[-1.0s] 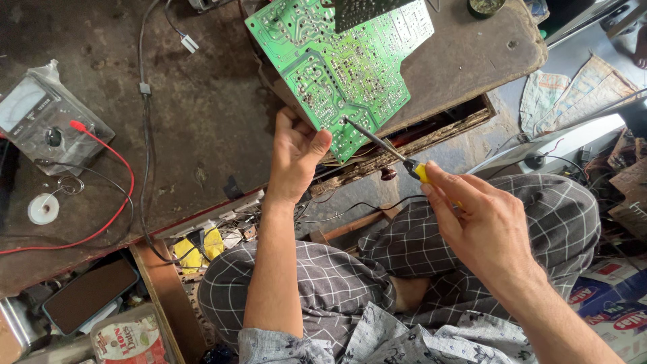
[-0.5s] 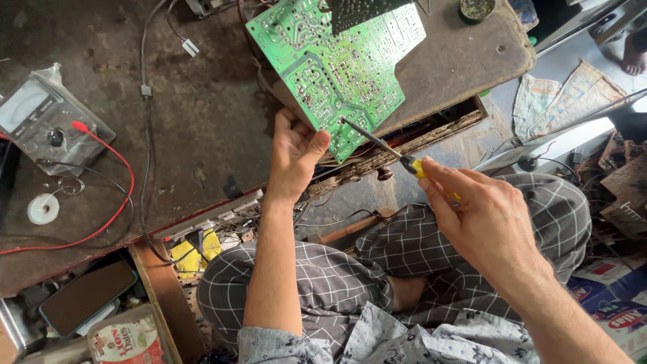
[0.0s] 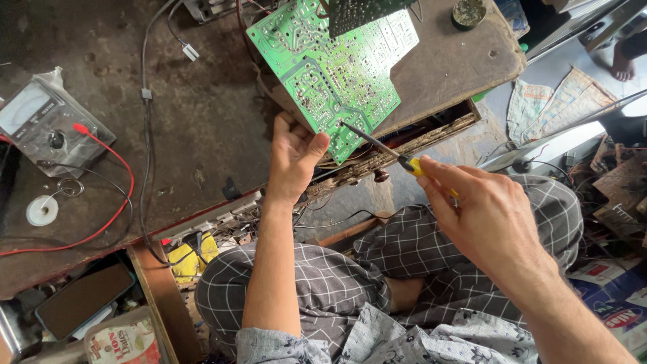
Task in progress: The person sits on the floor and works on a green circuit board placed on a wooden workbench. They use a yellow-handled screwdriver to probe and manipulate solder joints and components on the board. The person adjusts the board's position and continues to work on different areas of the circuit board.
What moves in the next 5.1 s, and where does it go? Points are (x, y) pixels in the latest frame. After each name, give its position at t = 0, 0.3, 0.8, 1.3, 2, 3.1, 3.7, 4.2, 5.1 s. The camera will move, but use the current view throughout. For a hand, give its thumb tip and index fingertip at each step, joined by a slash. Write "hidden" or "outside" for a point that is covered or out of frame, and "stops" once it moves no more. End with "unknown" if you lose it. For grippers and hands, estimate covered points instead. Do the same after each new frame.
large green circuit board: (332, 73) (327, 73) (328, 70) (335, 67) (340, 60) (341, 63) (341, 61) (342, 64) (348, 63)
yellow-handled screwdriver-like soldering iron: (406, 163) (505, 124) (482, 130) (399, 157) (409, 137) (412, 121) (413, 103) (411, 91) (406, 154)
left hand: (326, 135)/(308, 109) (313, 135)/(300, 111) (297, 125)/(294, 100) (299, 124)/(294, 96) (305, 124)/(300, 97) (306, 125)/(299, 97) (306, 125)/(300, 97) (305, 127)/(298, 98) (310, 124)/(304, 95)
right hand: (426, 185)/(424, 165) (521, 148)/(520, 126) (502, 153)/(508, 133) (419, 170)/(415, 153) (433, 146)/(426, 134) (440, 130)/(430, 115) (441, 103)/(433, 93) (437, 87)/(435, 78) (424, 165)/(422, 150)

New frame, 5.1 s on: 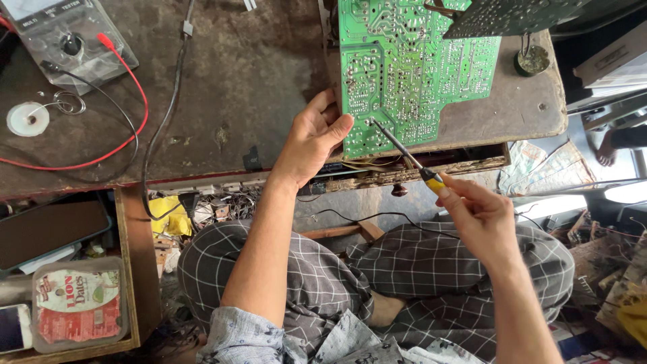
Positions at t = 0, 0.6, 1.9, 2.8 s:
yellow-handled screwdriver-like soldering iron: (428, 176) (426, 182) (414, 192) (415, 191)
left hand: (352, 118)/(351, 86) (351, 118)/(351, 85) (352, 130)/(349, 99) (353, 132)/(349, 100)
right hand: (444, 192)/(444, 177) (440, 199)/(440, 184) (428, 210)/(426, 198) (430, 208)/(423, 198)

